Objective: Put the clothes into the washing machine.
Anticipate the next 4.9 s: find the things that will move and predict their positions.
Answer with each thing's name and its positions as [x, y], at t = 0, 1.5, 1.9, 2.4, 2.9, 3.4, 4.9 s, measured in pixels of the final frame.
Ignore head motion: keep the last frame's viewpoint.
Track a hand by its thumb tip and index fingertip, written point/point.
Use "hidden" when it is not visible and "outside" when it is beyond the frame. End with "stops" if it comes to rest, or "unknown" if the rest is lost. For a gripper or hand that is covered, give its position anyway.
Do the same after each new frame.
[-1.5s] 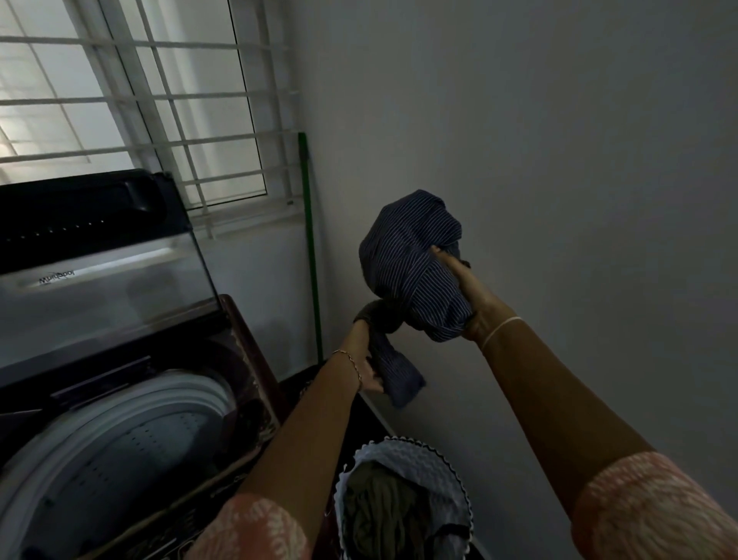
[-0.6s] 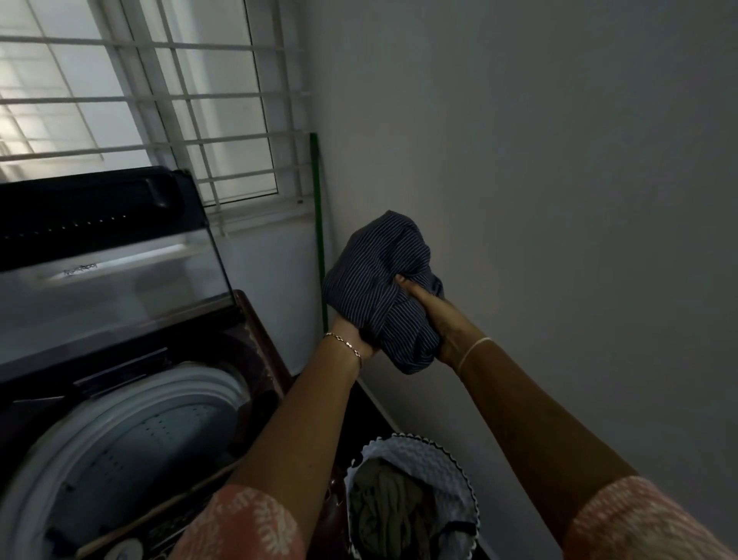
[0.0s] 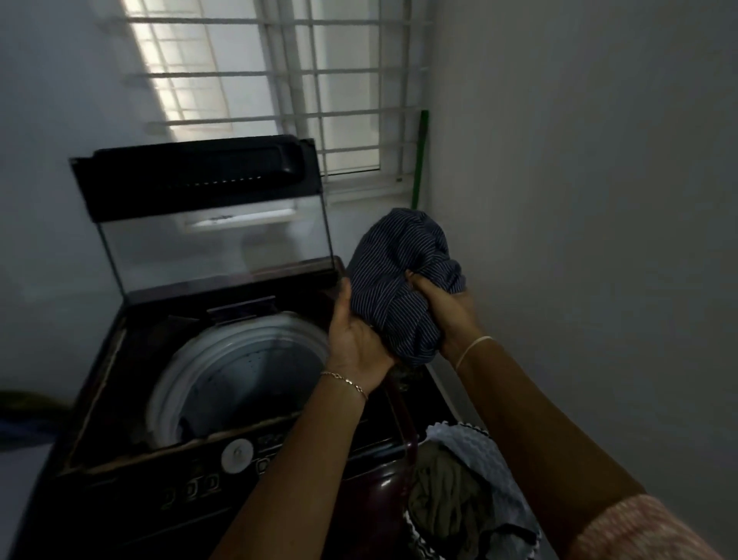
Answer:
navy striped garment: [401, 281] [272, 387] hidden hidden hidden hidden hidden
beige trousers: [447, 499] [447, 499] [447, 499] [447, 499] [447, 499] [447, 499] [444, 466]
left hand: [358, 281]/[394, 283] [264, 389]/[267, 392] [264, 374]/[270, 376] [299, 322]/[313, 323] [452, 372]/[466, 373] [466, 425]/[476, 433] unknown
right hand: [404, 275]/[418, 269] [288, 386]/[290, 393] [286, 373]/[279, 370] [329, 315]/[320, 311] [479, 376]/[470, 374] [525, 458]/[515, 455] [447, 491]/[447, 486]

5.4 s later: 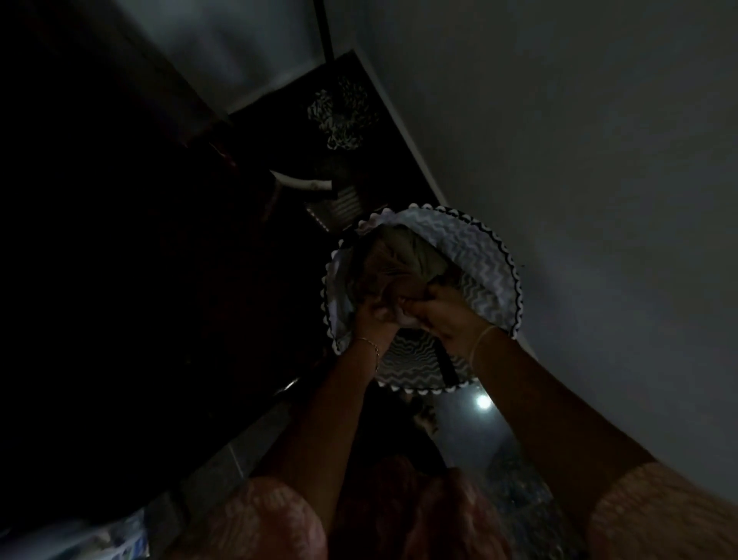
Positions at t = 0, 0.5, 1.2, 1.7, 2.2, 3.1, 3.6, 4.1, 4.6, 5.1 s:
beige trousers: [398, 271] [370, 257] [414, 227] [452, 190] [413, 14] [476, 150] hidden hidden hidden hidden
left hand: [398, 324]/[382, 305] [407, 344]/[377, 287] [464, 328]/[320, 227] [389, 219]/[404, 206] unknown
right hand: [397, 303]/[400, 295] [407, 312]/[400, 291] [648, 290]/[720, 266] unknown

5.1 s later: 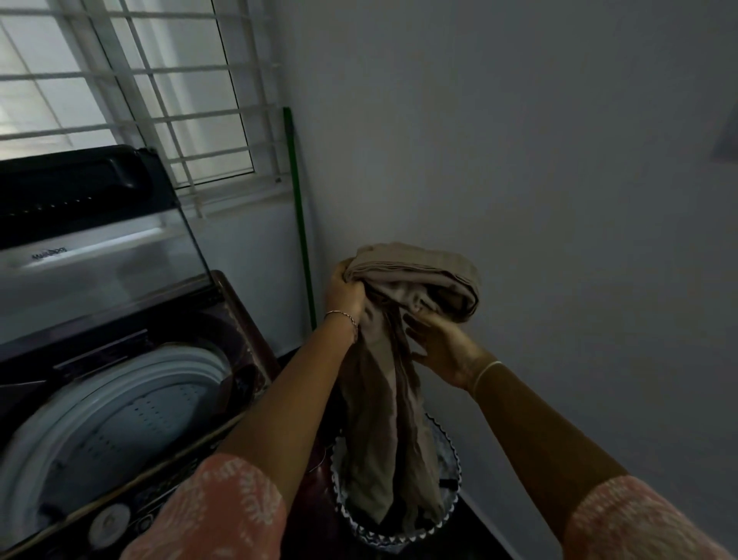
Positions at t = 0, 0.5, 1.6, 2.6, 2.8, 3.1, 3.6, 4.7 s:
beige trousers: [392, 329] [388, 314] [362, 304] [376, 268] [369, 280] [371, 276] [363, 289] [379, 277]
left hand: [355, 282]/[364, 263] [355, 253]/[362, 226] [378, 228]/[369, 235] [345, 295]/[362, 320] [339, 277]/[379, 302] [350, 265]/[383, 282] [364, 270]/[357, 280] [349, 301]/[377, 344]
right hand: [406, 311]/[402, 303] [395, 334]/[395, 328] [384, 279]/[393, 268] [416, 241]/[412, 250] [414, 246]/[408, 251] [405, 268]/[391, 273] [384, 289]/[403, 248] [399, 249]/[416, 233]

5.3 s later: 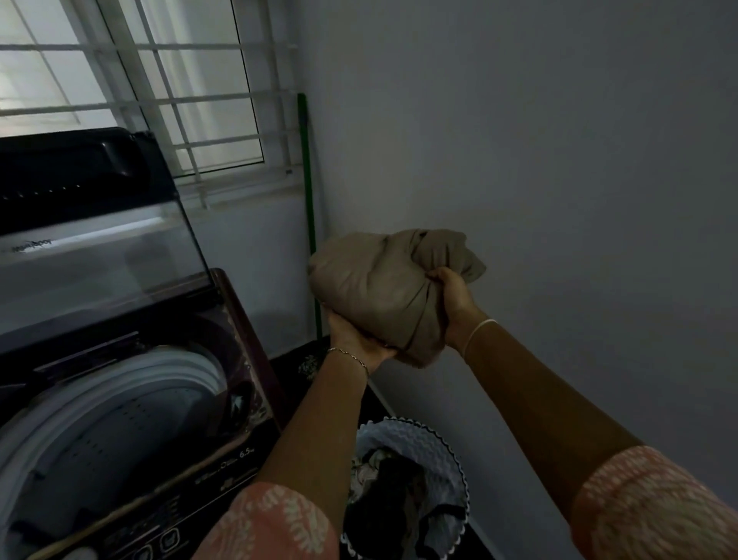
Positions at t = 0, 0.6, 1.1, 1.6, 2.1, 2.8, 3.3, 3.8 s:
beige trousers: [390, 289] [367, 281] [307, 286] [129, 356] [61, 409] [139, 463] [153, 486] hidden
left hand: [331, 289]/[380, 291] [309, 287]/[346, 277] [248, 311]/[287, 289] [56, 394]/[35, 402] outside [108, 478]/[113, 482] [105, 480]/[104, 488] [124, 430]/[132, 434]
right hand: [425, 276]/[412, 280] [398, 268]/[379, 273] [334, 271]/[315, 286] [154, 329]/[145, 344] [67, 385]/[93, 387] [136, 457]/[164, 445] [170, 459]/[192, 435] [162, 430]/[171, 430]

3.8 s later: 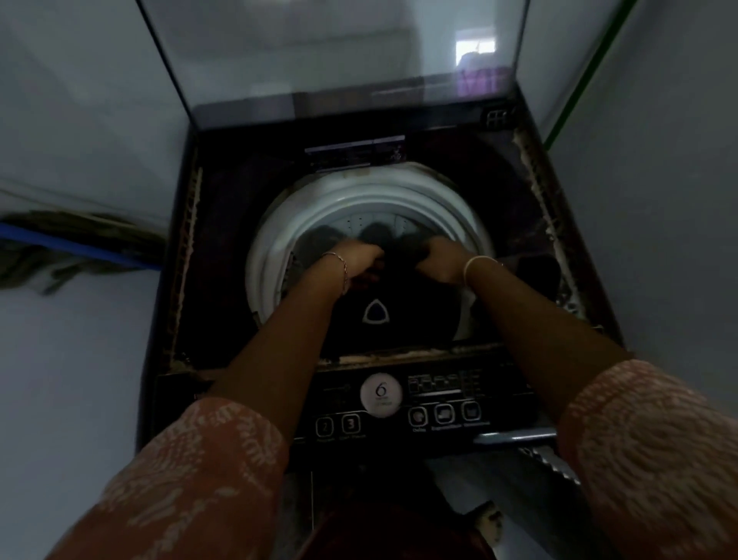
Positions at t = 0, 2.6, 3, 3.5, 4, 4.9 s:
dark olive green garment: hidden [556, 410] [641, 421] outside outside hidden
left hand: [382, 252]/[390, 260] [549, 385]/[541, 394] [613, 400]/[610, 402] [706, 448]/[682, 402] outside/[726, 385] outside
right hand: [415, 267]/[416, 267] [553, 402]/[544, 398] [636, 419]/[622, 410] outside outside outside

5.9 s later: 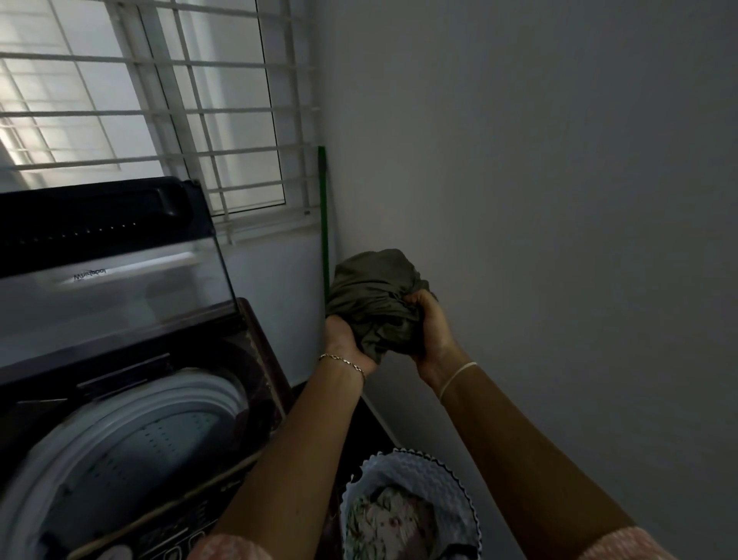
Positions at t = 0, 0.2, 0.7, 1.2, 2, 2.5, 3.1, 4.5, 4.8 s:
dark olive green garment: [378, 300] [370, 297] [302, 308] [190, 371] [156, 445] hidden hidden hidden hidden
left hand: [349, 305]/[375, 302] [341, 305]/[361, 302] [271, 318]/[292, 309] [120, 355]/[172, 345] [125, 452]/[143, 454] [127, 438]/[132, 430] [236, 375]/[249, 370] [391, 492]/[397, 491] [385, 516]/[391, 519]
right hand: [400, 300]/[385, 300] [395, 295]/[375, 296] [324, 303]/[300, 300] [229, 346]/[198, 351] [178, 423]/[162, 434] [182, 415]/[171, 418] [285, 367]/[270, 364] [430, 507]/[425, 518] [415, 528]/[415, 539]

